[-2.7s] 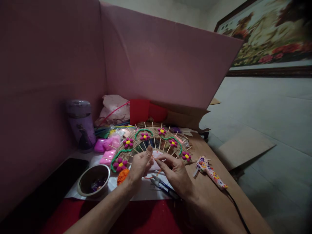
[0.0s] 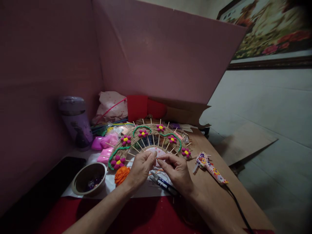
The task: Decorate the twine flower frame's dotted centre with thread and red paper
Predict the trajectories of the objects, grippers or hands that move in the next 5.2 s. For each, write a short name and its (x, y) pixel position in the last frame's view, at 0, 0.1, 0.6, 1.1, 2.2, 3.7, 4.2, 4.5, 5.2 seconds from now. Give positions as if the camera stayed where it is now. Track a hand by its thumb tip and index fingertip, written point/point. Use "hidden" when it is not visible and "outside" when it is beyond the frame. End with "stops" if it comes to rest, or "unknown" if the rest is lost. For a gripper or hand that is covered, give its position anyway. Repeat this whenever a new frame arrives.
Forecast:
left hand: (157, 152)/(153, 166) (157, 151)/(153, 167) (154, 155)/(151, 153) (154, 149)/(155, 153) (157, 157)/(157, 154) (155, 156)/(156, 154) (157, 157)/(157, 155) stops
right hand: (159, 160)/(157, 163) (159, 160)/(157, 163) (163, 157)/(162, 161) (164, 160)/(163, 162) (164, 165)/(163, 168) stops

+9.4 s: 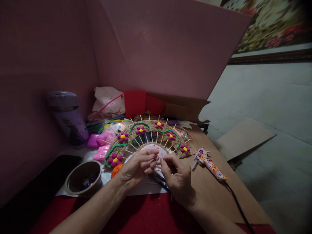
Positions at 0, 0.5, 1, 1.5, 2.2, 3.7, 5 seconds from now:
orange yarn strand: (158, 167) (143, 210) (147, 191) (149, 182) (151, 178) (148, 186) (147, 186)
left hand: (157, 156)/(157, 152) (155, 153)/(157, 152) (153, 152)/(155, 149) (153, 151)/(154, 148) (153, 149)/(156, 150) (152, 152)/(154, 149) (154, 152)/(153, 154)
right hand: (161, 163)/(160, 164) outside unknown

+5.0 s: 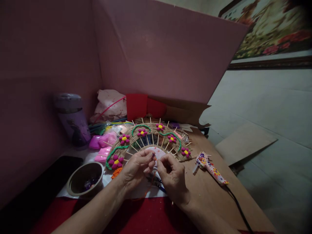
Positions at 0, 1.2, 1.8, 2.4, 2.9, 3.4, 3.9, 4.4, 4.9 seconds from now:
orange yarn strand: (148, 189) (151, 179) (151, 180) (154, 173) stops
right hand: (159, 162)/(160, 169) (158, 161)/(159, 168) (158, 162)/(159, 167) (157, 162)/(156, 160) stops

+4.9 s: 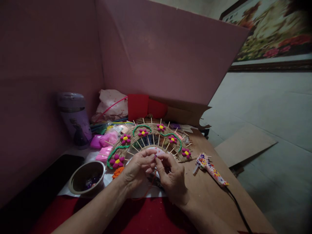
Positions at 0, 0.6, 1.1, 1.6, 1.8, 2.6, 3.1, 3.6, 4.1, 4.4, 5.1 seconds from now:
orange yarn strand: (155, 175) (155, 174) (155, 175) (154, 176) (154, 175) (155, 175) (155, 175) (157, 172) (153, 177) (154, 170) (159, 160)
left hand: (158, 157)/(156, 153) (158, 158)/(157, 152) (157, 153)/(156, 154) (157, 153)/(155, 159) (156, 153)/(154, 159) (154, 152)/(153, 159) (155, 151)/(152, 158) (151, 146)/(148, 152) (157, 156)/(158, 156) (154, 153)/(153, 154) (162, 160)/(161, 165)
right hand: (157, 162)/(156, 159) (157, 162)/(156, 156) (157, 161)/(155, 155) (157, 161)/(155, 157) (157, 161)/(155, 157) (156, 160)/(155, 157) (156, 160)/(155, 157) (159, 157)/(159, 154) (156, 161)/(155, 155) (156, 162)/(154, 155) (161, 152)/(160, 158)

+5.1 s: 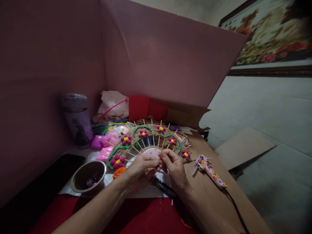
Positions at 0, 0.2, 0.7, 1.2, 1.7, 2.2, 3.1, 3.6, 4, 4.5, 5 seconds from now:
orange yarn strand: (159, 161) (161, 156) (160, 160) (161, 158) (163, 157) (155, 167) (155, 167) (157, 154) (154, 161) (159, 155) (156, 157)
left hand: (162, 161)/(161, 165) (162, 159)/(162, 163) (162, 160)/(161, 164) (162, 159)/(160, 164) (160, 159)/(156, 162) (160, 154)/(156, 160) (159, 158)/(154, 161) (155, 153)/(155, 157) (155, 153)/(155, 155) (159, 156)/(155, 162) (159, 155)/(156, 159)
right hand: (161, 152)/(160, 159) (164, 150)/(159, 156) (161, 153)/(162, 157) (164, 150)/(164, 154) (173, 145)/(174, 149) (158, 158)/(153, 156) (161, 155)/(159, 157) (162, 154)/(160, 158) (157, 160)/(154, 162) (162, 154)/(160, 155) (158, 158)/(156, 157)

